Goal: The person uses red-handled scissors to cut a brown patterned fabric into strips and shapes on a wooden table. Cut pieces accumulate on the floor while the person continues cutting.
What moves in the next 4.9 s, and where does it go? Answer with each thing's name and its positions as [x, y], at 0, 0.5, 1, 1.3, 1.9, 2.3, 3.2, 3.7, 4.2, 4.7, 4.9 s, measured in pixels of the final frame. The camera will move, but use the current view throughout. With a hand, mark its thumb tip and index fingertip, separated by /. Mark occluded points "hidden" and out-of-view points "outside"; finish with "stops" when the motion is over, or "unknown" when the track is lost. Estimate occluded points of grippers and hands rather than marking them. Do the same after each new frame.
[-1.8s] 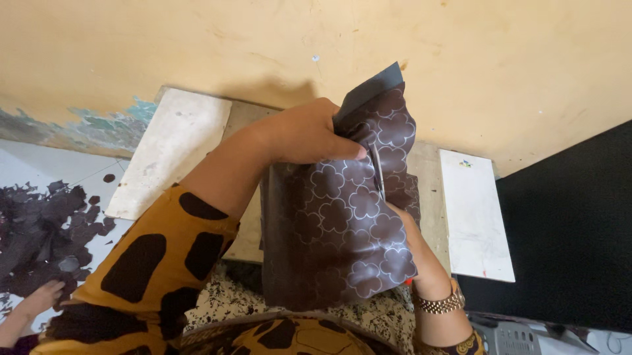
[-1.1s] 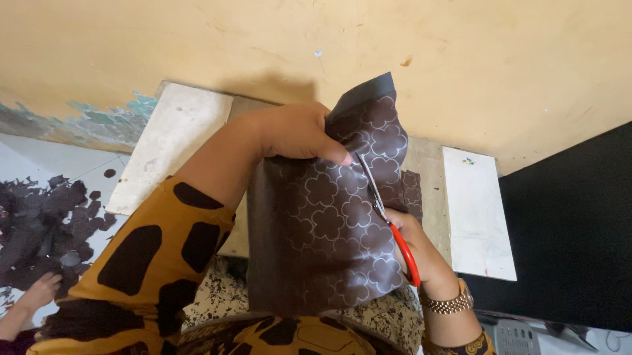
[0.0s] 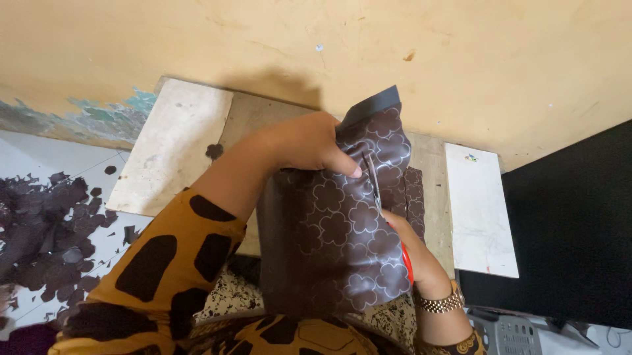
red-handled scissors: [378, 200] [377, 201] [373, 181] [373, 176] [371, 167] [372, 159] [379, 161] [378, 158] [374, 156] [374, 165] [377, 164]
brown flower-patterned fabric sheet: [336, 222] [335, 222] [341, 220] [344, 219] [347, 219] [364, 207] [358, 211] [360, 212] [358, 212] [351, 218] [357, 217]
left hand: [351, 178]/[345, 164] [352, 177]/[342, 163] [356, 169]/[357, 157] [357, 165]/[361, 156] [355, 167]/[355, 162] [358, 164]/[357, 156] [362, 167]/[365, 155] [363, 161]/[364, 157] [360, 162]/[355, 159] [360, 172]/[357, 163] [364, 167]/[362, 166]
right hand: [368, 245]/[358, 217] [371, 241]/[363, 221] [361, 229]/[351, 216] [359, 229]/[350, 217] [361, 233]/[353, 220] [369, 224]/[362, 210] [363, 229]/[355, 217] [369, 224]/[362, 215] [364, 229]/[356, 221] [361, 235]/[353, 229] [361, 232]/[354, 228]

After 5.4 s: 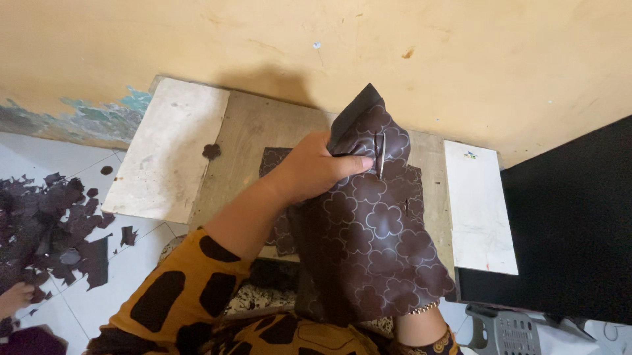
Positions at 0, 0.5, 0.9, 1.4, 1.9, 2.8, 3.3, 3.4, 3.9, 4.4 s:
red-handled scissors: [381, 160] [382, 156] [376, 158] [368, 164] [377, 231] [381, 232] [375, 233] stops
brown flower-patterned fabric sheet: [365, 219] [370, 219] [365, 219] [356, 221] [332, 222] [335, 230] [321, 235] stops
left hand: [367, 165]/[368, 160] [369, 165]/[368, 161] [362, 165]/[362, 162] [356, 169]/[355, 164] [350, 177]/[353, 169] [358, 187]/[353, 178] [349, 189]/[342, 181] [350, 184]/[345, 183] [349, 192]/[340, 186] [350, 192]/[340, 186]
right hand: [367, 227]/[360, 224] [363, 226]/[356, 225] [365, 225]/[359, 225] [365, 225]/[358, 227] [367, 240]/[361, 242] [365, 244]/[354, 238] [371, 249]/[375, 255] [370, 249]/[374, 255] [372, 249]/[368, 252] [374, 251]/[373, 255]

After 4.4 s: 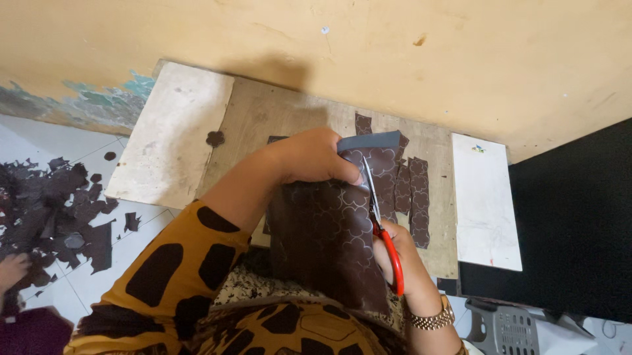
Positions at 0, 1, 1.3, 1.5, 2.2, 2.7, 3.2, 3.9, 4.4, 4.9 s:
red-handled scissors: [379, 225] [382, 226] [382, 223] [381, 223] [381, 222] [383, 217] [379, 215] [377, 206] [377, 200] [404, 161]
brown flower-patterned fabric sheet: [328, 225] [327, 228] [328, 230] [328, 229] [327, 226] [326, 227] [324, 228] [327, 226] [329, 223] [327, 187]
left hand: [355, 183]/[345, 177] [358, 186]/[354, 185] [359, 186]/[355, 185] [362, 185]/[355, 186] [361, 170]/[350, 180] [361, 171]/[343, 179] [356, 174]/[344, 182] [360, 166]/[355, 164] [361, 163]/[351, 161] [360, 120]/[354, 119]
right hand: [377, 243]/[376, 247] [376, 238]/[369, 239] [376, 239]/[366, 235] [374, 235]/[360, 228] [374, 234]/[363, 231] [370, 226]/[356, 219] [372, 232]/[359, 220] [367, 218]/[356, 213] [370, 211]/[368, 218] [374, 170]/[365, 159]

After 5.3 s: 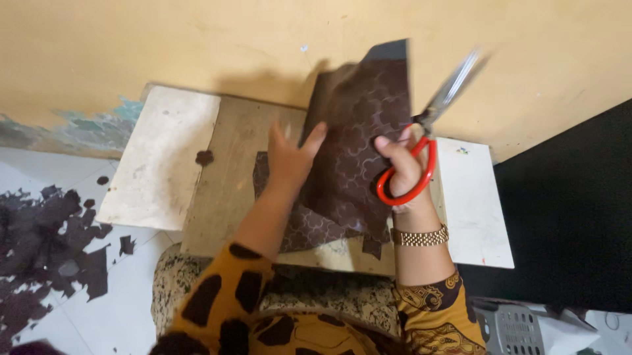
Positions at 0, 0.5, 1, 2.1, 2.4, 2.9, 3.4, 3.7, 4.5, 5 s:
red-handled scissors: [425, 133] [472, 114] [471, 91] [375, 186] [376, 185] [377, 189] stops
brown flower-patterned fabric sheet: [357, 138] [392, 108] [408, 92] [330, 106] [338, 112] [340, 110] [334, 112] stops
left hand: [325, 125]/[275, 116] [266, 168]/[326, 144] [332, 135]/[362, 129] [347, 120]/[360, 108] [355, 127]/[363, 112] [362, 133]/[376, 129] [356, 133]/[366, 131] [356, 132]/[373, 127] [350, 132]/[377, 138] [350, 131]/[374, 137]
right hand: [383, 141]/[392, 135] [441, 107]/[438, 106] [436, 85]/[427, 70] [360, 189]/[350, 197] [362, 193]/[356, 198] [356, 197]/[356, 198] [361, 193]/[357, 202] [367, 194]/[363, 211] stops

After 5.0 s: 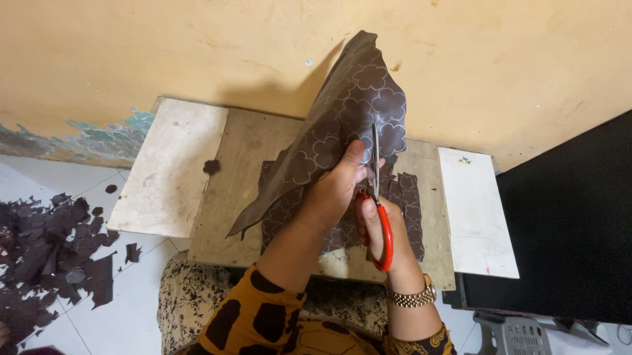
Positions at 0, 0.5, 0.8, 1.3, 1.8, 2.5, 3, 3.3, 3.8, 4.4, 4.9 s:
brown flower-patterned fabric sheet: [339, 123] [344, 133] [347, 133] [346, 134] [348, 141] [336, 132] [326, 138] [334, 132] stops
left hand: [354, 142]/[376, 147] [360, 154]/[370, 156] [360, 157]/[368, 156] [358, 155]/[370, 156] [321, 133]/[341, 126] [356, 159]/[368, 167] [347, 159]/[352, 153] [353, 159]/[366, 161] [352, 157]/[365, 160] [349, 160]/[363, 189] [352, 162]/[368, 188]
right hand: [368, 202]/[362, 220] [369, 200]/[361, 217] [369, 201]/[366, 220] [366, 195]/[358, 219] [354, 205]/[357, 222] [375, 194]/[354, 217] [363, 197]/[355, 216] [365, 192]/[350, 212] [366, 190]/[352, 210] [371, 195]/[348, 204] [371, 192]/[353, 208]

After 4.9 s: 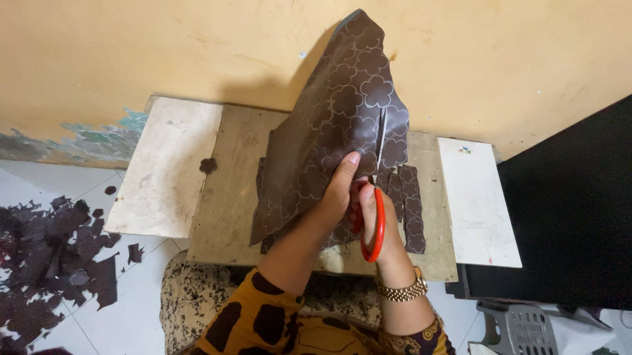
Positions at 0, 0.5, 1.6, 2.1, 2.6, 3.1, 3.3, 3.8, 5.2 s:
red-handled scissors: [373, 185] [375, 190] [381, 190] [382, 190] [381, 190] [380, 192] [380, 193] [379, 198] [363, 206]
brown flower-patterned fabric sheet: [334, 126] [337, 125] [343, 129] [346, 128] [345, 132] [341, 136] [338, 139] [339, 137] [367, 129]
left hand: [351, 156]/[367, 182] [347, 154]/[357, 151] [355, 164]/[363, 163] [357, 165]/[364, 165] [348, 168]/[353, 164] [347, 168]/[352, 164] [346, 171]/[352, 169] [337, 173]/[342, 173] [321, 144]/[338, 145]
right hand: [370, 186]/[353, 203] [372, 190]/[352, 195] [379, 191]/[360, 202] [378, 188]/[362, 205] [376, 190]/[367, 210] [375, 191]/[370, 215] [374, 194]/[373, 216] [367, 197]/[369, 219] [353, 209]/[353, 224]

